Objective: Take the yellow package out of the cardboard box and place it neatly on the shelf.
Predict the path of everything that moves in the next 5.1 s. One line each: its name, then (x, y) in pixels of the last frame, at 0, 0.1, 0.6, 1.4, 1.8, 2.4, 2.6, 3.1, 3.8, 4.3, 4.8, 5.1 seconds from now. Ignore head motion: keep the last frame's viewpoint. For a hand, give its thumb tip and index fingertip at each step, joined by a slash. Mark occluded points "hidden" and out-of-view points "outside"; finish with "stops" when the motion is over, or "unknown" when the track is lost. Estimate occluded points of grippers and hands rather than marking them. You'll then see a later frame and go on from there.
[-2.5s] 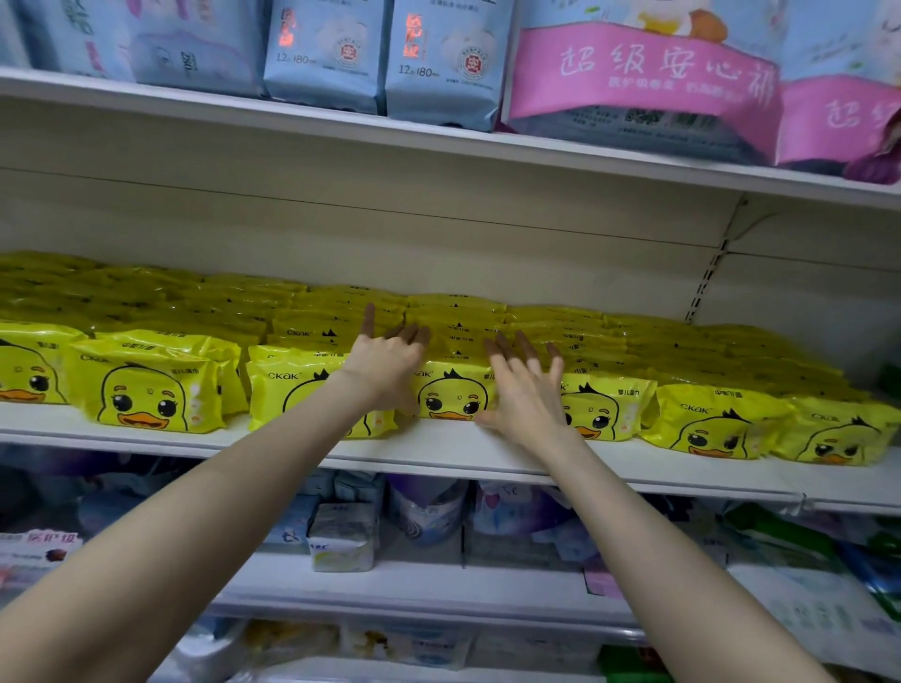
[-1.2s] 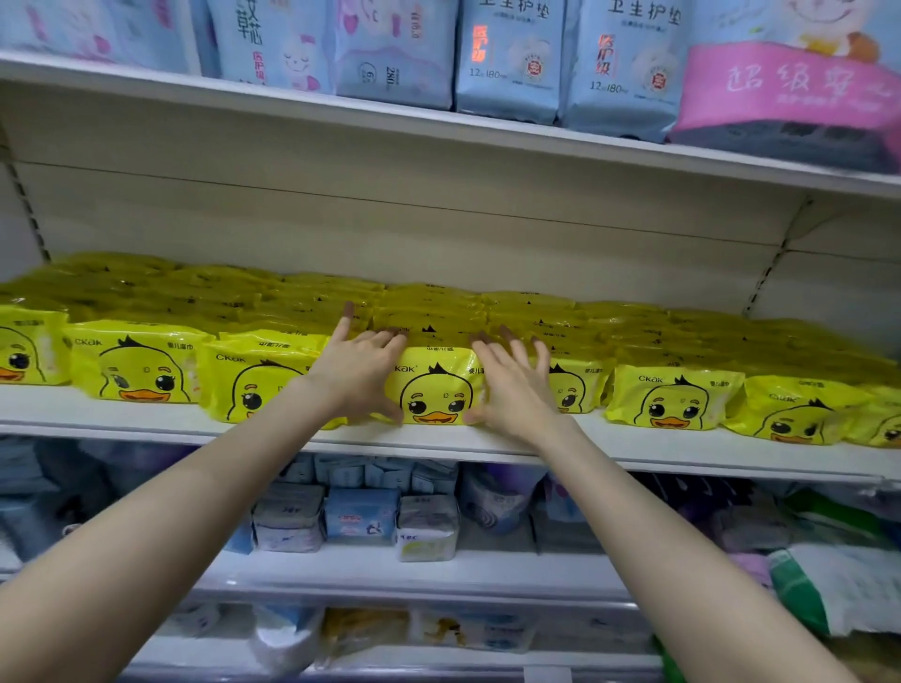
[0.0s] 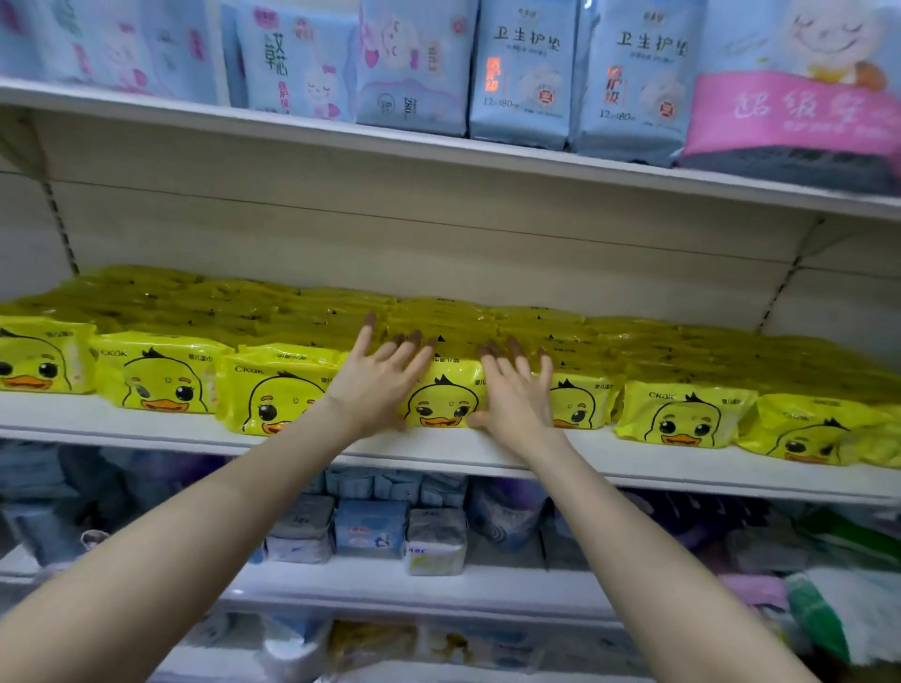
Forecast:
yellow duck wipes pack: (286, 390) (286, 390) (286, 390) (286, 390) (286, 390) (286, 390) (286, 393) (295, 387) (303, 382) stops
left hand: (406, 410)/(431, 331) (404, 414)/(433, 337) (398, 392)/(424, 330) (398, 390)/(425, 329) (403, 406)/(423, 327) (288, 417)/(278, 323) (255, 423)/(257, 330) (260, 407)/(268, 327) (252, 421)/(262, 350) (261, 417)/(270, 343) (264, 417)/(270, 342) (268, 412)/(275, 338)
right hand: (459, 410)/(479, 341) (459, 412)/(482, 339) (465, 409)/(475, 344) (464, 404)/(475, 342) (460, 411)/(480, 339) (342, 409)/(368, 332) (308, 420)/(335, 337) (305, 409)/(332, 331) (316, 403)/(338, 332) (319, 407)/(337, 329) (322, 402)/(343, 332) (326, 401)/(343, 329)

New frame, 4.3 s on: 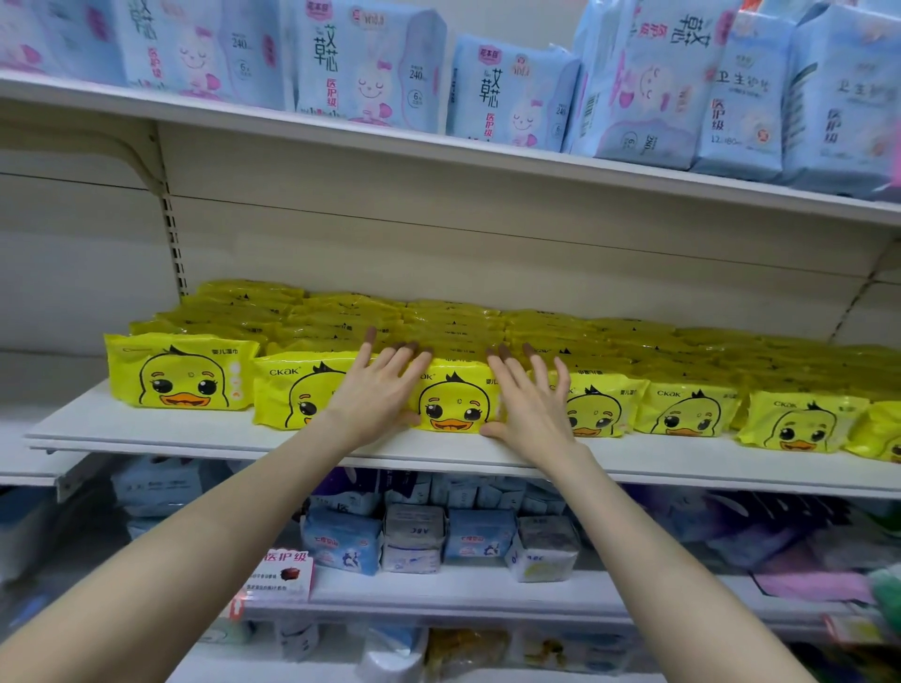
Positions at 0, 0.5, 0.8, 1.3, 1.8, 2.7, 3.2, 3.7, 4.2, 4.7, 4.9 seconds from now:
left hand: (410, 429)/(416, 357) (412, 430)/(414, 356) (415, 425)/(418, 353) (424, 410)/(424, 331) (334, 413)/(327, 323) (272, 426)/(280, 347) (284, 418)/(282, 345) (283, 416)/(283, 344) (286, 412)/(285, 342) (260, 412)/(252, 331) (217, 419)/(211, 333)
right hand: (473, 419)/(489, 344) (474, 414)/(491, 347) (475, 413)/(489, 344) (476, 416)/(495, 347) (403, 408)/(424, 324) (334, 410)/(358, 332) (334, 404)/(356, 332) (336, 399)/(359, 333) (337, 399)/(362, 334) (322, 397)/(345, 327) (293, 391)/(317, 318)

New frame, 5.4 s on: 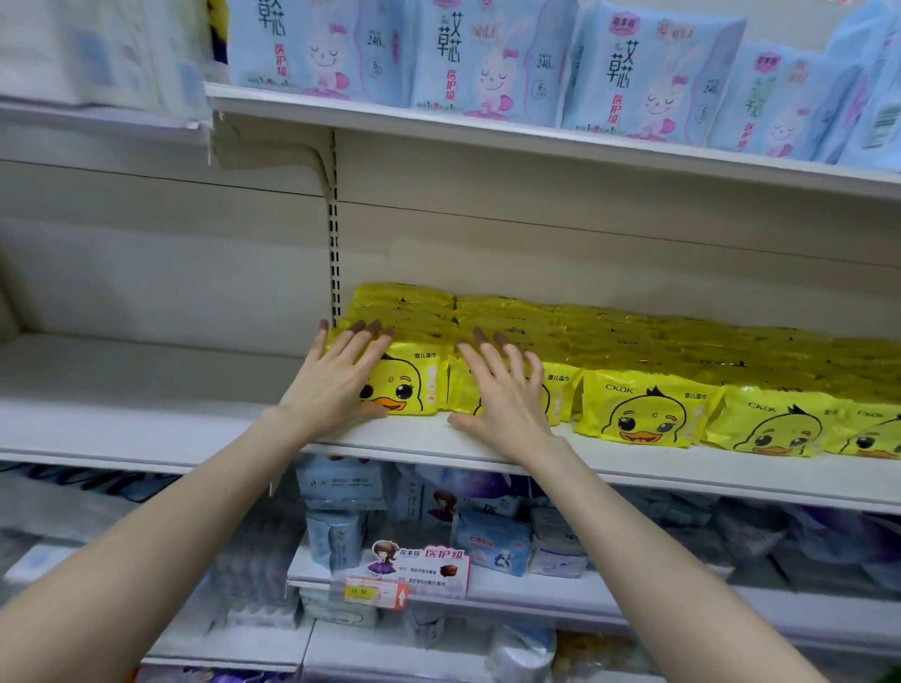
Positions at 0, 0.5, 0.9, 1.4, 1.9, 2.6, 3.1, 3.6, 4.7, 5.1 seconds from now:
left hand: (379, 422)/(381, 335) (381, 410)/(384, 337) (385, 392)/(376, 303) (363, 399)/(361, 304) (356, 403)/(374, 309) (356, 394)/(373, 310) (382, 290)/(366, 284) (392, 279)/(391, 302) (396, 273)/(396, 292) (428, 343)/(418, 306)
right hand: (446, 406)/(461, 332) (457, 408)/(467, 341) (422, 394)/(437, 318) (403, 396)/(425, 317) (412, 402)/(421, 312) (409, 395)/(419, 311) (392, 396)/(403, 303) (395, 393)/(408, 309) (392, 394)/(410, 303) (466, 406)/(499, 309)

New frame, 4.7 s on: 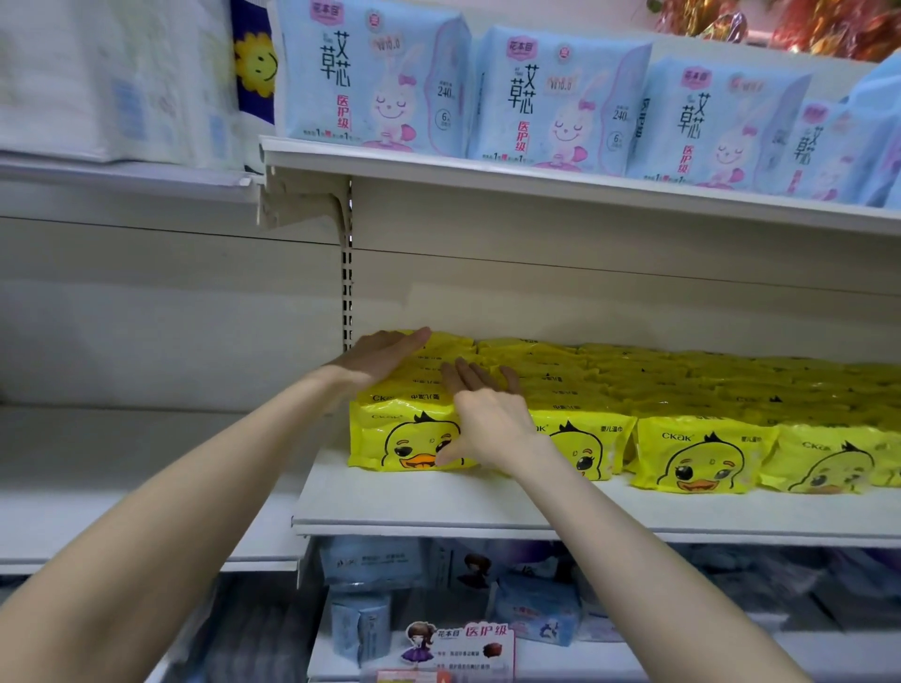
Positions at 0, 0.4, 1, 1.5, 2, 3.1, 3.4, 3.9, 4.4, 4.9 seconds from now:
yellow duck wipes pack: (703, 455) (703, 455) (703, 455) (703, 455) (703, 455) (694, 450) (679, 449) (685, 451) (659, 448) (659, 448)
yellow duck wipes pack: (563, 444) (563, 444) (559, 445) (560, 444) (560, 443) (545, 441) stops
left hand: (438, 326)/(427, 342) (490, 404)/(459, 359) (510, 468)/(509, 384) (482, 471)/(482, 374) (475, 469)/(482, 378) (677, 483)/(658, 384) (656, 472)/(652, 379) (665, 479)/(655, 376) (815, 486)/(786, 395) (817, 474)/(793, 391)
right hand: (434, 457)/(446, 355) (522, 467)/(544, 358) (556, 472)/(566, 372) (540, 478)/(547, 369) (540, 470)/(545, 370) (692, 481)/(689, 379) (683, 475)/(680, 379) (703, 479)/(706, 373) (853, 490)/(849, 395) (847, 478)/(827, 395)

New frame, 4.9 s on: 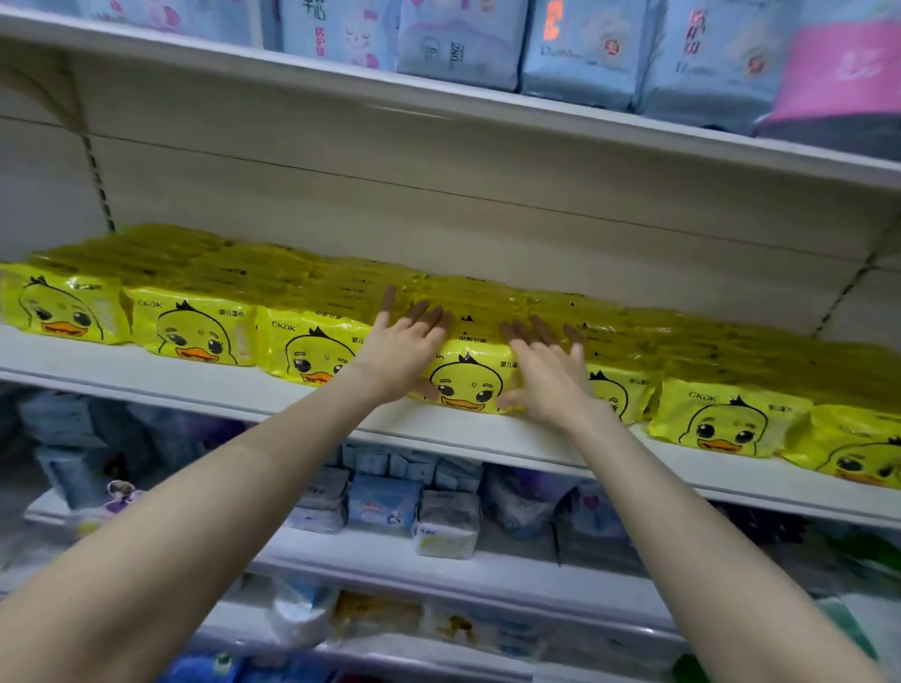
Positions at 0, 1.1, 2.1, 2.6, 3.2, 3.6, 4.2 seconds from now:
yellow duck wipes pack: (465, 375) (447, 371) stops
left hand: (445, 388)/(450, 306) (536, 410)/(544, 326) (578, 391)/(574, 329) (681, 426)/(680, 340) (695, 427)/(705, 347) (697, 426)/(707, 347) (810, 467)/(813, 374)
right hand: (486, 398)/(499, 316) (588, 415)/(619, 338) (609, 392)/(613, 333) (725, 440)/(744, 350) (744, 434)/(749, 358) (746, 436)/(759, 355) (876, 480)/outside

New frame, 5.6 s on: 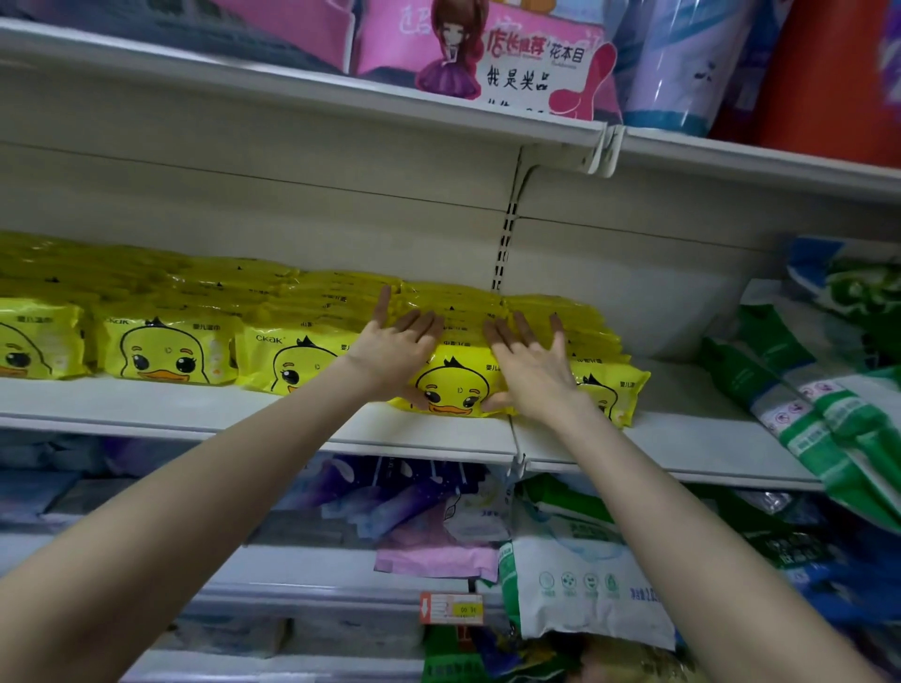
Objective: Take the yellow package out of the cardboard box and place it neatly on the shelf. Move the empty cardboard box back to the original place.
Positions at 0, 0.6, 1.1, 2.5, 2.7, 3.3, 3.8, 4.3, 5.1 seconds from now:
left hand: (433, 400)/(443, 308) (522, 409)/(530, 323) (540, 410)/(563, 331) (549, 404)/(557, 319) (533, 390)/(523, 302) (271, 382)/(254, 317) outside outside outside
right hand: (473, 401)/(484, 311) (557, 413)/(586, 328) (592, 415)/(610, 337) (588, 405)/(611, 329) (566, 381)/(590, 313) (352, 363)/(390, 320) outside outside outside

